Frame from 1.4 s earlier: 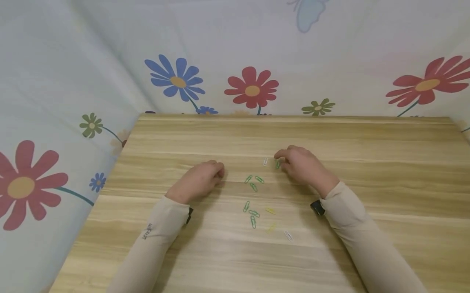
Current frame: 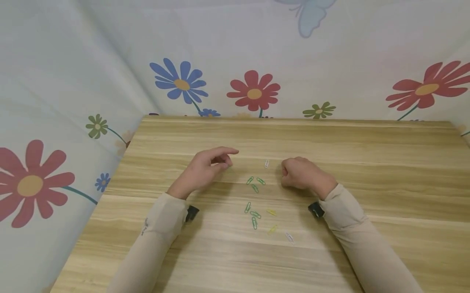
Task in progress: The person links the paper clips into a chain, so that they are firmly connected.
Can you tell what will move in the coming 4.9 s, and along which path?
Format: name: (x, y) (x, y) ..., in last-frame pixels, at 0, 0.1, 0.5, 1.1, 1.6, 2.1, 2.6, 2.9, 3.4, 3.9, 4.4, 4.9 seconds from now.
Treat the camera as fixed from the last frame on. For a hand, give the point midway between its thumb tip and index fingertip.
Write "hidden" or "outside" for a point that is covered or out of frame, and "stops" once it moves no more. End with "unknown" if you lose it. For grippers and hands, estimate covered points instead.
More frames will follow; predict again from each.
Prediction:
green paper clip: hidden hidden (268, 164) (268, 152) (265, 158) (266, 160) (270, 160) (272, 160) (288, 149) (301, 143) (302, 144) (301, 152)
green paper clip: hidden hidden (238, 157) (263, 153) (261, 151) (263, 153) (267, 150) (269, 148) (286, 136) (303, 127) (303, 128) (295, 135)
white paper clip: (267, 164) (267, 164) (267, 164) (267, 164) (267, 164) (267, 164) (267, 164) (267, 164) (267, 164) (273, 152) (280, 139) (287, 130)
left hand: (229, 158) (229, 156) (233, 153) (254, 150) (250, 146) (258, 150) (260, 150) (262, 144) (259, 150) (264, 160) (273, 143) (279, 132)
right hand: (281, 178) (282, 178) (265, 164) (263, 150) (260, 159) (261, 161) (261, 161) (265, 157) (279, 144) (294, 137) (296, 138) (292, 145)

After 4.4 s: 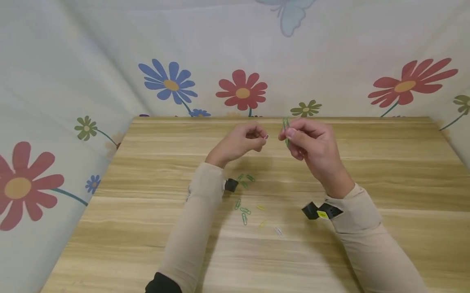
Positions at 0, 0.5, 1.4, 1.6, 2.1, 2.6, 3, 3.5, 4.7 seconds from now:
green paper clip: (286, 140) (285, 148) (288, 151) (288, 151) (292, 148) (287, 149) (264, 136) (284, 152) (304, 147)
green paper clip: (286, 125) (278, 131) (280, 133) (280, 133) (282, 133) (279, 132) (270, 131) (283, 142) (301, 139)
white paper clip: (267, 137) (271, 127) (275, 132) (277, 131) (280, 125) (272, 120) (272, 119) (288, 129) (307, 127)
left hand: (261, 140) (265, 130) (268, 127) (269, 127) (275, 125) (268, 118) (268, 116) (283, 127) (237, 169)
right hand: (280, 135) (276, 141) (278, 143) (279, 143) (281, 142) (278, 142) (277, 137) (283, 136) (298, 132)

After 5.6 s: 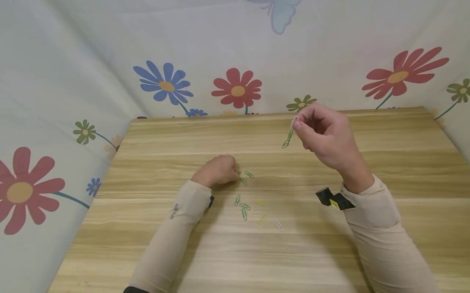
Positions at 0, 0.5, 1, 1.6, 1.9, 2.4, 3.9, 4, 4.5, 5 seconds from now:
green paper clip: (286, 144) (282, 149) (291, 147) (281, 151) (279, 152) (284, 151) (267, 172) stops
green paper clip: (290, 135) (285, 140) (289, 140) (285, 142) (284, 143) (285, 143) (265, 165) stops
white paper clip: (295, 122) (288, 127) (290, 127) (288, 129) (288, 130) (287, 129) (257, 153) stops
left hand: (229, 176) (230, 178) (233, 172) (229, 178) (227, 173) (231, 157) (236, 138) (236, 137) (238, 135) (244, 142)
right hand: (290, 127) (284, 133) (286, 132) (283, 135) (282, 135) (282, 134) (251, 150) (249, 151) (252, 151) (256, 151)

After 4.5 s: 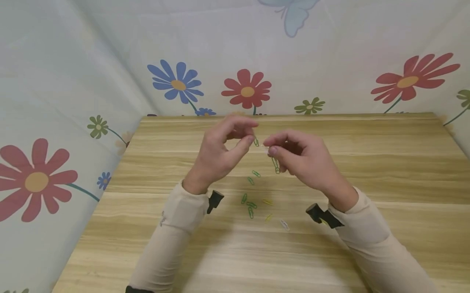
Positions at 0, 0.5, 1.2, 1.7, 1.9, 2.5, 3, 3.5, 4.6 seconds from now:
green paper clip: (277, 169) (277, 173) (279, 175) (284, 178) (279, 176) (280, 177) (282, 175) (298, 163) (289, 156)
green paper clip: (275, 162) (275, 165) (277, 166) (280, 169) (277, 167) (273, 168) (279, 168) (296, 154) (293, 151)
white paper clip: (269, 151) (267, 153) (268, 154) (268, 155) (266, 155) (268, 158) (275, 158) (296, 145) (298, 143)
green paper clip: (256, 141) (262, 145) (262, 147) (260, 144) (260, 145) (266, 147) (275, 147) (296, 135) (301, 132)
left hand: (250, 133) (256, 140) (254, 143) (252, 140) (249, 138) (257, 141) (259, 140) (253, 166) (248, 169)
right hand: (263, 149) (267, 149) (268, 150) (269, 153) (267, 153) (265, 151) (271, 151) (293, 139) (296, 138)

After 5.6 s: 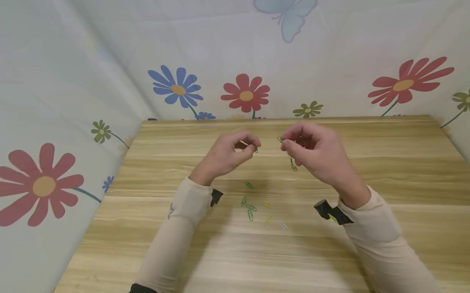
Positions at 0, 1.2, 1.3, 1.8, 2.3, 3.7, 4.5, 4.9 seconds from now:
green paper clip: (294, 167) (278, 179) (270, 176) (270, 179) (275, 177) (314, 166) (316, 150) (318, 158)
green paper clip: (292, 160) (276, 171) (273, 171) (272, 173) (274, 171) (313, 156) (319, 143) (320, 149)
white paper clip: hidden (275, 163) (274, 163) (273, 167) (273, 165) (312, 147) (323, 135) (323, 139)
green paper clip: (281, 141) (265, 149) (265, 149) (264, 151) hidden (313, 136) (326, 123) (325, 128)
green paper clip: (256, 150) (257, 145) (259, 146) (252, 142) (263, 146) (322, 121) (345, 105) (344, 113)
yellow paper clip: (267, 204) (267, 204) (267, 204) (267, 204) (267, 204) (267, 204) (267, 204) (266, 186)
left hand: (252, 148) (255, 132) (256, 132) (253, 131) (258, 138) (246, 177) (257, 194) (265, 196)
right hand: (278, 143) (265, 147) (265, 148) (263, 151) (262, 152) (307, 127) (325, 122) (323, 126)

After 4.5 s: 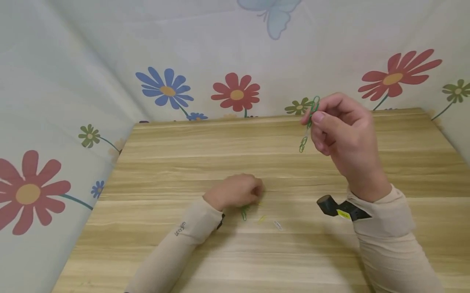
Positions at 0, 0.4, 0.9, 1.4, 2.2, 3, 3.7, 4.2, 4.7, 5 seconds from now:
green paper clip: (301, 149) (303, 157) (281, 177) (267, 189) (273, 190) (263, 184) (288, 181) (284, 176) (265, 173) (299, 183)
green paper clip: (304, 142) (305, 147) (284, 168) (271, 180) (272, 182) (260, 177) (285, 175) (285, 168) (270, 166) (296, 176)
white paper clip: (307, 133) (307, 137) (286, 159) (273, 172) (272, 173) (258, 169) (282, 166) (287, 160) (275, 159) (293, 167)
green paper clip: (310, 121) (309, 126) (284, 150) (271, 164) (269, 165) (258, 164) (280, 159) (289, 151) (280, 152) (291, 159)
green paper clip: (315, 104) (313, 109) (277, 140) (259, 152) (261, 155) (258, 157) (278, 149) (292, 139) (286, 143) (290, 148)
yellow paper clip: (261, 202) (258, 184) (253, 156) (253, 152) (255, 149) (256, 146) (274, 137) (294, 124) (289, 129) (280, 129)
green paper clip: (239, 185) (239, 185) (239, 185) (239, 185) (239, 185) (239, 185) hidden hidden hidden (248, 163)
left hand: (250, 194) (257, 195) (248, 157) (246, 155) (248, 150) (252, 153) (257, 175) (236, 179) (237, 176) (242, 165)
right hand: (308, 119) (307, 124) (277, 143) (260, 152) (258, 154) (254, 150) (274, 137) (293, 125) (286, 131) (278, 132)

